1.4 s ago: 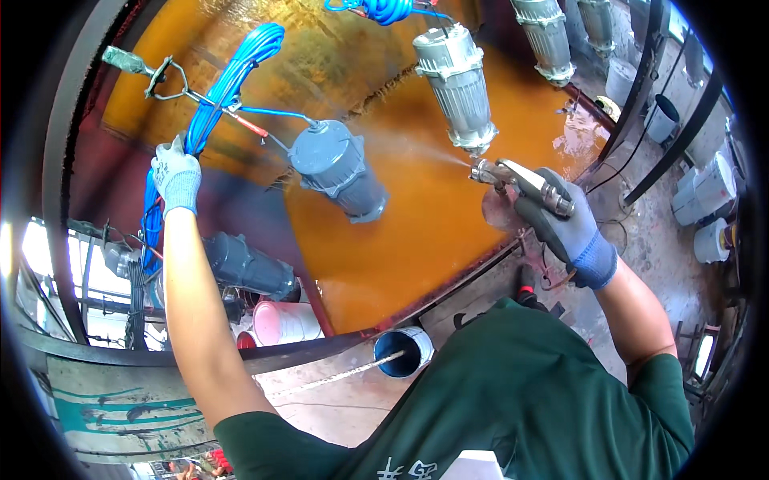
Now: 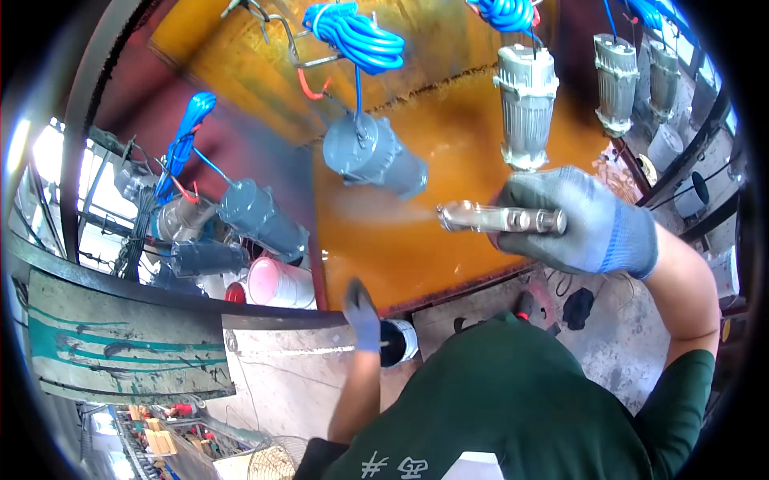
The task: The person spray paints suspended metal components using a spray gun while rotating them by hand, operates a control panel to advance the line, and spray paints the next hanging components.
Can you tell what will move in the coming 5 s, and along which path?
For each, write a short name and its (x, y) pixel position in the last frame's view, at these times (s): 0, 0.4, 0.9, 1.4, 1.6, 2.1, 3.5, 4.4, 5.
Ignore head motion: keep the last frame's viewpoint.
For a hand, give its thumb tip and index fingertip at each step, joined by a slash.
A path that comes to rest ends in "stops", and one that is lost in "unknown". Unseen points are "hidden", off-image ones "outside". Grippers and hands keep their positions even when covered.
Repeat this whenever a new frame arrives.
metal spray gun: (493, 218) (547, 166) (521, 138) (481, 169) (508, 128) (524, 154) (542, 271) (554, 223) (518, 69)
pump with coiled blue cable: (373, 156) (373, 156) (368, 153) (370, 150) (372, 150) (358, 164) (358, 164) (364, 143) (386, 135)
left hand: (358, 290)/(356, 278) (247, 120)/(227, 90) (255, 115)/(248, 91) (289, 101)/(279, 78) (294, 95)/(285, 72) (353, 261)/(361, 253) (378, 114)/(334, 70) (269, 93)/(275, 82) (242, 116)/(239, 104)
right hand: (510, 247)/(521, 223) (556, 191)/(541, 168) (521, 168)/(530, 157) (489, 192)/(500, 165) (511, 164)/(522, 149) (531, 180)/(530, 166) (544, 287)/(543, 275) (564, 243)/(561, 236) (528, 90)/(523, 73)

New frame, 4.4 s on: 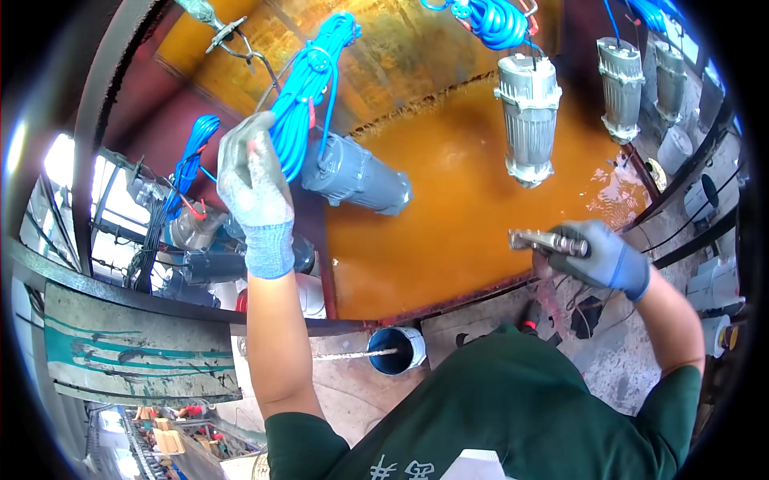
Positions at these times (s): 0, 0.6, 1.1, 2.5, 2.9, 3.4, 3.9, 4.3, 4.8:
metal spray gun: (544, 244) (493, 98) (434, 118) (513, 240) (522, 218) (497, 196) (513, 270) (538, 258) (537, 159)
pump with coiled blue cable: (352, 175) (379, 161) (371, 160) (404, 161) (390, 158) (367, 160) (403, 178) (396, 163) (383, 144)
left hand: (260, 133)/(268, 119) (242, 147)/(239, 135) (237, 148)/(239, 138) (232, 131)/(235, 129) (230, 134)/(231, 131) (189, 133)/(191, 124) (254, 147)/(242, 126) (256, 157)/(243, 139) (256, 164)/(249, 150)
right hand: (554, 264)/(552, 256) (501, 122)/(500, 100) (446, 149)/(462, 133) (514, 262)/(510, 249) (518, 234)/(518, 227) (493, 215)/(491, 205) (513, 284)/(514, 274) (532, 272)/(535, 266) (539, 188)/(535, 177)

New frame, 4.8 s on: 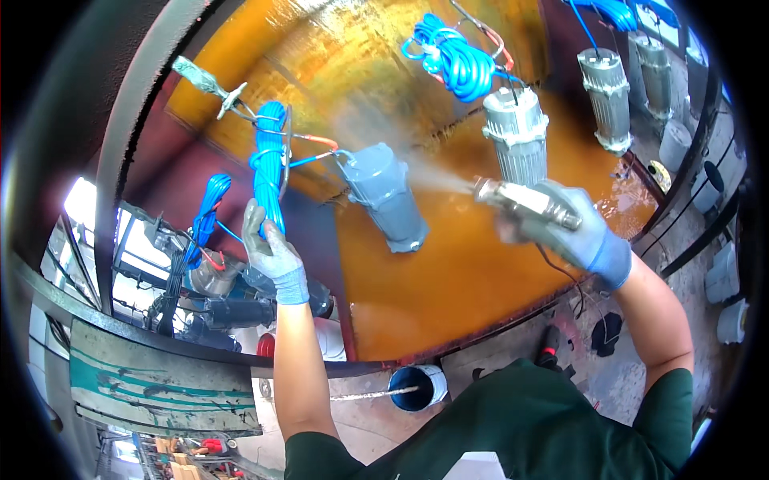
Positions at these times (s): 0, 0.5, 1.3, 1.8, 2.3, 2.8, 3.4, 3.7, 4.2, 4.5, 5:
metal spray gun: (519, 200) (581, 319) (602, 402) (601, 345) (602, 300) (624, 263) (633, 252) (628, 253) (609, 273) (610, 264) (616, 228)
pump with coiled blue cable: (384, 194) (397, 209) (388, 197) (384, 208) (394, 209) (452, 216) stops
pump with coiled blue cable: (517, 138) (517, 138) (517, 138) (517, 138) (517, 138) (525, 145) (514, 141) (501, 142) (522, 156) (517, 155) (513, 142)
left hand: (268, 221)/(261, 209) (281, 223)/(261, 209) (281, 225)/(273, 207) (261, 222)/(250, 216) (253, 221)/(239, 214) (458, 86)/(441, 49) (449, 85)/(440, 69) (416, 72)/(402, 57) (551, 42)/outside (558, 29)/(539, 7) (501, 58)/(484, 38)
right hand: (522, 228)/(520, 218) (579, 336)/(582, 324) (594, 414)/(603, 406) (598, 351)/(601, 348) (601, 310)/(602, 301) (621, 276)/(622, 269) (626, 268)/(628, 267) (627, 263)/(628, 264) (613, 285)/(612, 282) (612, 277)/(613, 275) (615, 241)/(618, 240)

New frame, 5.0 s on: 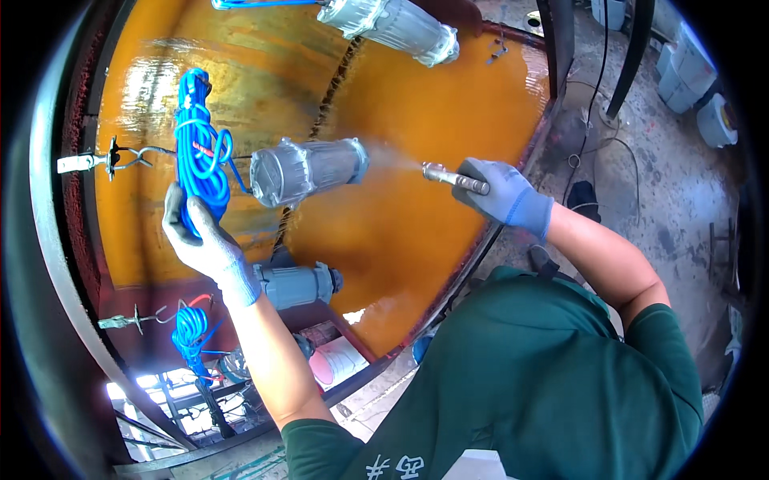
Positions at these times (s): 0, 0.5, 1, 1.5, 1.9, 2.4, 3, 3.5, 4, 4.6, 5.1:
metal spray gun: (453, 179) (451, 178) (463, 184) (471, 218) (459, 194) (484, 160) (461, 214) (472, 177) (469, 217) (486, 194) (490, 193)
pump with coiled blue cable: (306, 170) (311, 166) (325, 156) (324, 165) (317, 156) (322, 145) (324, 145) (314, 151) (317, 150) (320, 147) (315, 162)
left hand: (189, 201)/(176, 189) (188, 253)/(176, 239) (166, 245)/(148, 238) (175, 239)/(168, 234) (183, 225)/(176, 226) (190, 218)/(184, 220) (191, 217)/(185, 219) (195, 217)/(187, 219) (196, 217)/(186, 218) (189, 217)/(183, 216) (177, 211)/(179, 215)
right hand: (457, 197)/(467, 186) (456, 191)/(466, 181) (469, 199)/(476, 192) (479, 225)/(481, 217) (461, 202)/(467, 199) (480, 188)/(481, 180) (469, 237)/(471, 221) (468, 198)/(474, 189) (474, 236)/(477, 224) (486, 199)/(485, 196) (487, 208)/(487, 205)

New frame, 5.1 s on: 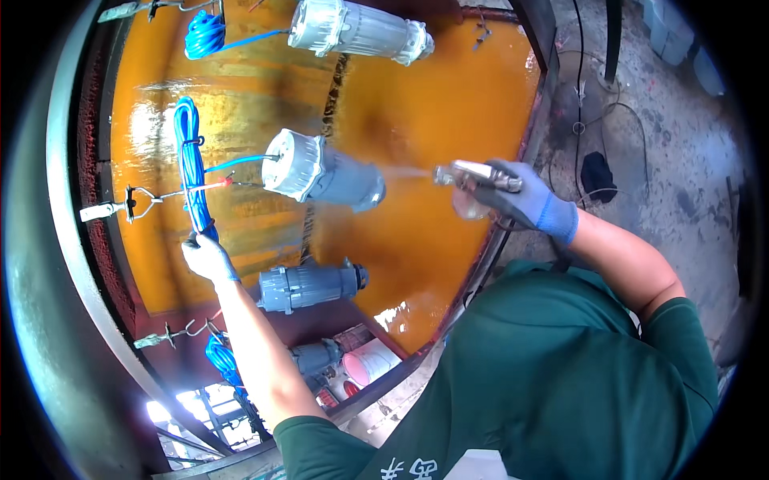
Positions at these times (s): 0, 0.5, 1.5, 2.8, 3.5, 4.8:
metal spray gun: (475, 178) (479, 178) (473, 178) (457, 199) (472, 201) (445, 177)
pump with coiled blue cable: (321, 172) (328, 168) (324, 171) (311, 190) (320, 195) (319, 175)
left hand: (197, 232)/(200, 236) (200, 228)/(199, 228) (201, 225)/(199, 219) (197, 159)/(180, 148) (171, 187)/(180, 163) (192, 254)/(191, 252)
right hand: (473, 193)/(475, 190) (481, 200)/(481, 195) (469, 189)/(472, 187) (459, 219)/(463, 211) (474, 217)/(480, 210) (448, 200)/(453, 187)

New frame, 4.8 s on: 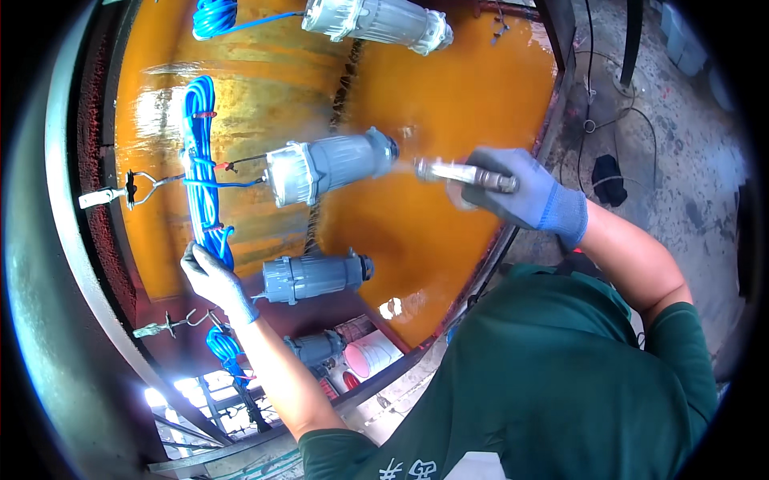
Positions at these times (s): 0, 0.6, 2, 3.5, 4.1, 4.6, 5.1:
metal spray gun: (464, 175) (485, 172) (489, 162) (494, 202) (508, 197) (498, 205) (472, 211)
left hand: (194, 247)/(193, 244) (197, 240)/(199, 241) (197, 222)/(199, 221) (199, 218)/(200, 221) (182, 241)/(172, 238) (190, 251)/(182, 238) (199, 254)/(191, 247)
right hand: (466, 200)/(472, 187) (486, 191)/(494, 183) (490, 193)/(497, 182) (501, 218)/(506, 208) (515, 215)/(516, 199) (506, 223)/(510, 211) (481, 234)/(483, 215)

